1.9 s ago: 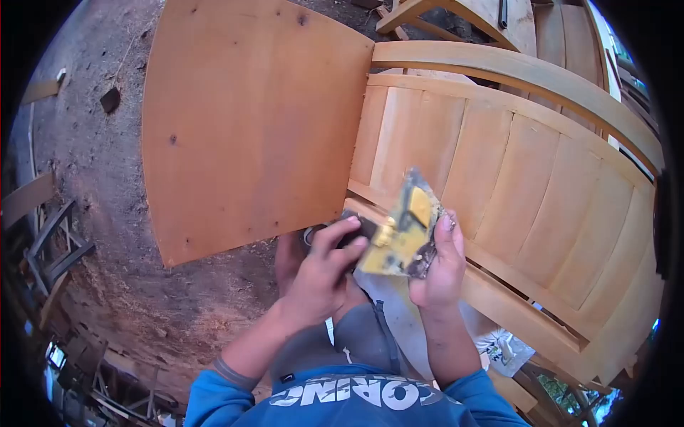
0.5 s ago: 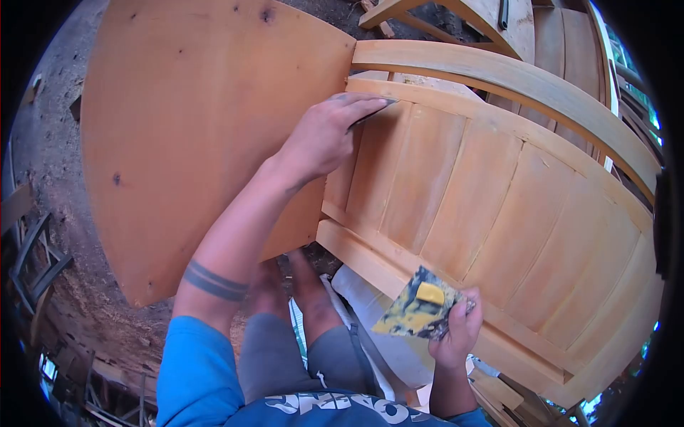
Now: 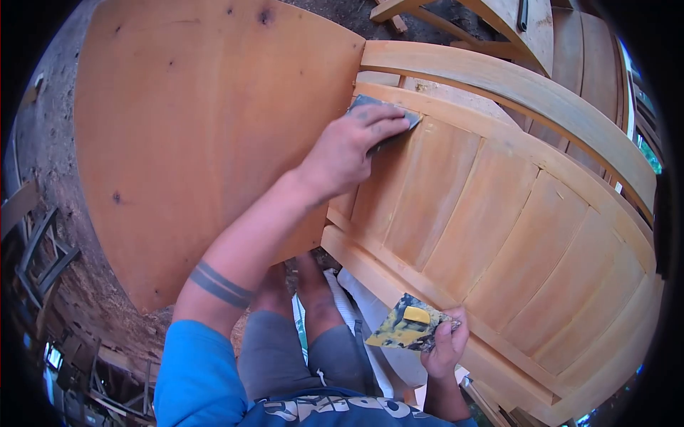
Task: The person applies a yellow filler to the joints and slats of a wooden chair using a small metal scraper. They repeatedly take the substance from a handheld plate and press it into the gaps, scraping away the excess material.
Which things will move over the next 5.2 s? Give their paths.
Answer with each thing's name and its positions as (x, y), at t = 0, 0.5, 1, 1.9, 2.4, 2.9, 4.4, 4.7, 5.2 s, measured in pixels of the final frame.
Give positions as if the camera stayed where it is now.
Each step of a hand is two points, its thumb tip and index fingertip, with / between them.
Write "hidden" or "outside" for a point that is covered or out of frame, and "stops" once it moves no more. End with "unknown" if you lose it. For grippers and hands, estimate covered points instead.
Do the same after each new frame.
small dark metal scraper: (385, 117) (364, 159) (369, 137) (354, 228) (379, 203) (378, 201) (372, 250) (384, 224) (397, 230)
metal plate with yellow filler: (409, 326) (404, 328) (403, 325) (403, 323) (395, 333) (394, 339) (399, 338) stops
left hand: (369, 139)/(406, 122) (342, 185)/(384, 166) (344, 148)/(387, 127) (345, 248)/(376, 233) (372, 225)/(406, 212) (359, 220)/(395, 209) (370, 269)/(394, 257) (368, 243)/(399, 229) (373, 237)/(404, 225)
right hand: (447, 323)/(437, 319) (438, 328)/(432, 324) (436, 324)/(429, 320) (440, 318)/(433, 314) (428, 329)/(421, 326) stops

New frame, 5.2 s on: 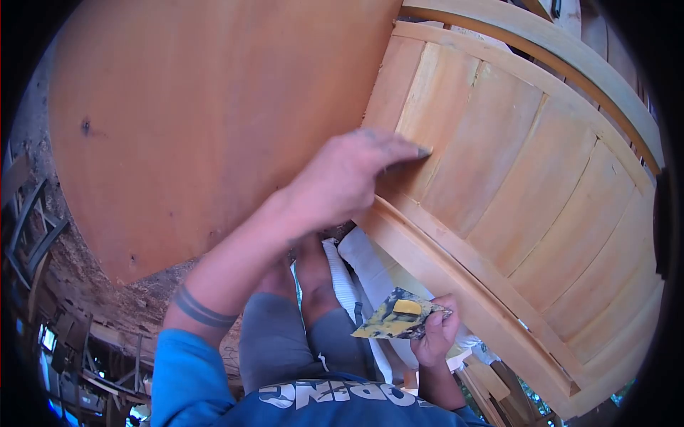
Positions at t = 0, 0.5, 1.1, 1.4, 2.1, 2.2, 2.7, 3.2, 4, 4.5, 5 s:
small dark metal scraper: (404, 160) (397, 139) (372, 206) (232, 153) outside outside outside (288, 155) outside (341, 19) (415, 20)
metal plate with yellow filler: (400, 317) (401, 310) (406, 302) (418, 271) (408, 314) (396, 315) (399, 327) (384, 324) (321, 285) (340, 303) (348, 317)
left hand: (369, 170)/(415, 152) (384, 162)/(419, 125) (345, 218)/(384, 191) (197, 199)/(237, 118) outside outside outside (279, 154)/(289, 128) outside (324, 19)/(339, 12) (393, 12)/(391, 9)
right hand: (439, 315)/(430, 311) (446, 308)/(436, 301) (464, 305)/(445, 296) (497, 267)/(469, 258) (481, 322)/(457, 304) (465, 319)/(444, 304) (454, 329)/(434, 314) (434, 328)/(418, 314) (350, 279)/(342, 277) (376, 299)/(365, 290) (382, 315)/(374, 305)

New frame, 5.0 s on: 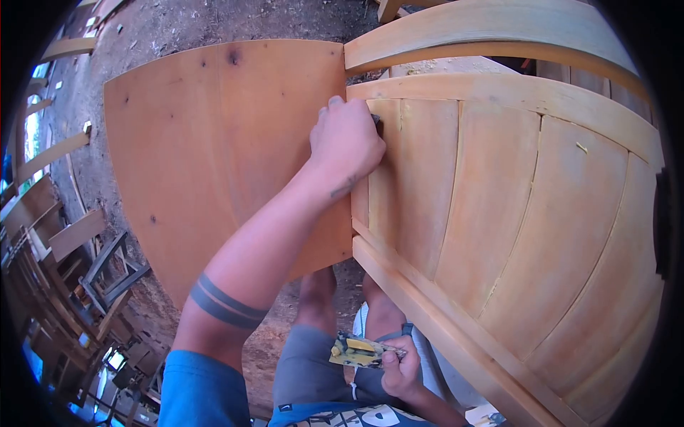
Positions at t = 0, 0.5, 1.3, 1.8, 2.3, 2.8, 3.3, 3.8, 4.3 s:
small dark metal scraper: (377, 126) (344, 243) (338, 254) (278, 302) (313, 153) (336, 123) (329, 127) (347, 139) (333, 131)
metal plate with yellow filler: (360, 352) (379, 363) (381, 348) (371, 308) (370, 323) (374, 325) (370, 325) (377, 334) (383, 335)
left hand: (357, 129)/(358, 123) (338, 262)/(342, 247) (331, 265)/(344, 243) (273, 347)/(311, 324) (304, 161)/(316, 138) (335, 136)/(345, 115) (325, 139)/(340, 114) (338, 152)/(353, 119) (333, 131)/(347, 107)
right hand: (384, 352)/(382, 345) (408, 365)/(403, 357) (418, 351)/(411, 343) (407, 309)/(399, 298) (403, 328)/(399, 320) (405, 326)/(401, 323) (401, 329)/(400, 325) (410, 335)/(408, 332) (419, 336)/(415, 332)

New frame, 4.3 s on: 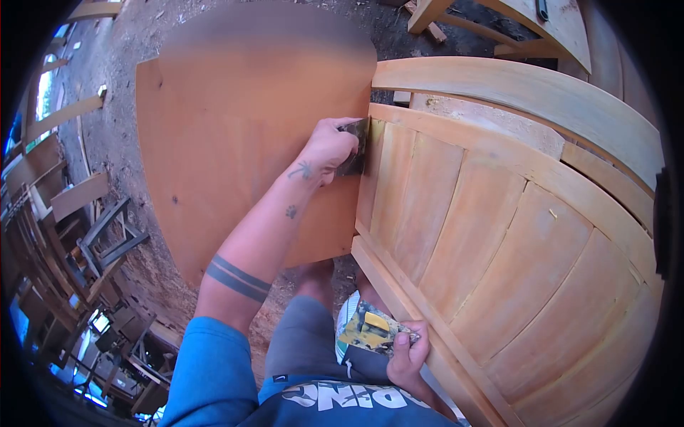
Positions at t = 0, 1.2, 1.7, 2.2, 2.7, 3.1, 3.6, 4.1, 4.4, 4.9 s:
small dark metal scraper: (354, 145) (360, 160) (357, 164) (351, 159) (347, 177) (352, 208) (343, 207) (361, 215) (345, 193) (338, 204)
metal plate with yellow filler: (372, 329) (377, 333) (377, 333) (378, 335) (379, 335) (381, 332) (377, 336) (377, 343) stops
left hand: (354, 146)/(369, 125) (359, 169)/(376, 143) (355, 178)/(364, 156) (345, 176)/(359, 150) (344, 191)/(354, 165) (345, 221)/(361, 193) (344, 219)/(360, 191) (354, 229)/(367, 200) (342, 211)/(353, 185) (338, 218)/(350, 191)
right hand: (402, 334)/(398, 330) (406, 338)/(405, 332) (406, 342)/(408, 334) (407, 345)/(411, 338) (409, 344)/(410, 335) (409, 342)/(412, 332) (405, 344)/(406, 336) (404, 351)/(404, 342) (405, 351)/(409, 344) (405, 351)/(409, 342)

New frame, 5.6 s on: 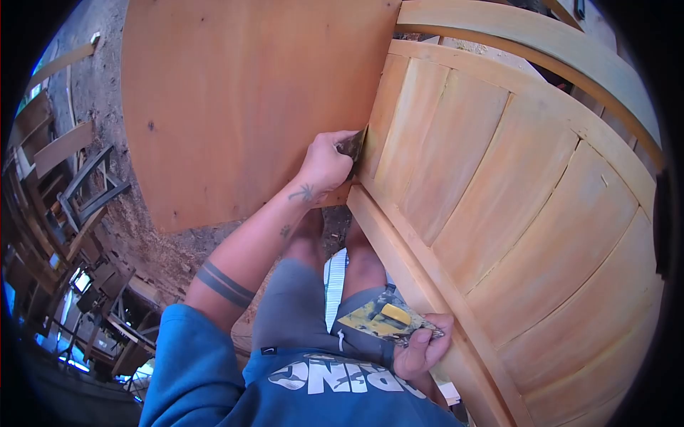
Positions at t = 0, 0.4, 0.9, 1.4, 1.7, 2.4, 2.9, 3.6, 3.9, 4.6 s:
small dark metal scraper: (352, 151) (343, 169) (338, 171) (355, 184) (361, 194) (365, 199) (305, 252) (283, 286) (300, 287) (296, 242)
metal plate with yellow filler: (388, 318) (394, 316) (389, 312) (383, 311) (387, 309) (389, 299) (372, 273) (389, 284) (394, 285) (384, 322)
left hand: (343, 164)/(363, 138) (341, 182)/(356, 153) (329, 181)/(348, 153) (344, 199)/(368, 169) (341, 198)/(365, 169) (357, 210)/(382, 183) (288, 285)/(318, 278) (269, 293)/(304, 275) (278, 291)/(325, 280) (299, 241)/(313, 218)
right hand: (423, 335)/(422, 321) (430, 332)/(428, 319) (425, 330)/(425, 319) (418, 326)/(420, 315) (420, 323)/(421, 314) (428, 309)/(418, 296) (435, 285)/(418, 267) (439, 299)/(427, 280) (451, 299)/(436, 280) (439, 317)/(427, 301)

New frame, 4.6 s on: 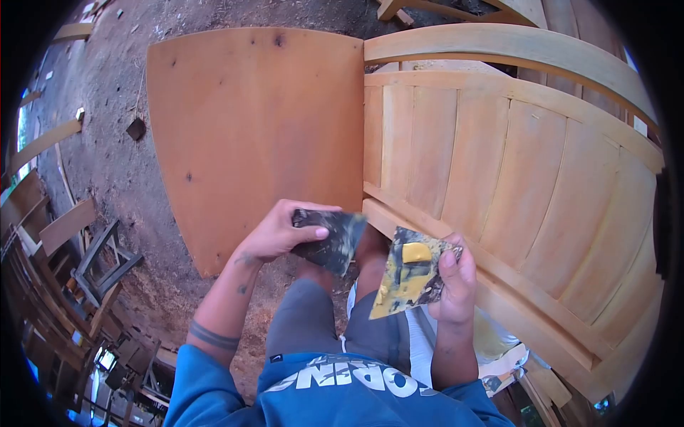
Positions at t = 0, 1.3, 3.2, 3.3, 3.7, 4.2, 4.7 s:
small dark metal scraper: (329, 238) (381, 97) (373, 105) (372, 108) (375, 125) (375, 162) (337, 234)
metal plate with yellow filler: (411, 272) (393, 275) (396, 284) (396, 284) (393, 282) (396, 274) (393, 233)
left hand: (332, 235)/(337, 218) (357, 102)/(378, 97) (358, 111)/(375, 103) (358, 111)/(375, 104) (360, 131)/(375, 124) (358, 169)/(371, 158) (324, 261)/(341, 241)
right hand: (449, 252)/(437, 248) (420, 260)/(411, 261) (422, 269)/(415, 270) (422, 268)/(414, 270) (421, 266)/(414, 267) (427, 261)/(420, 263) (429, 219)/(416, 218)

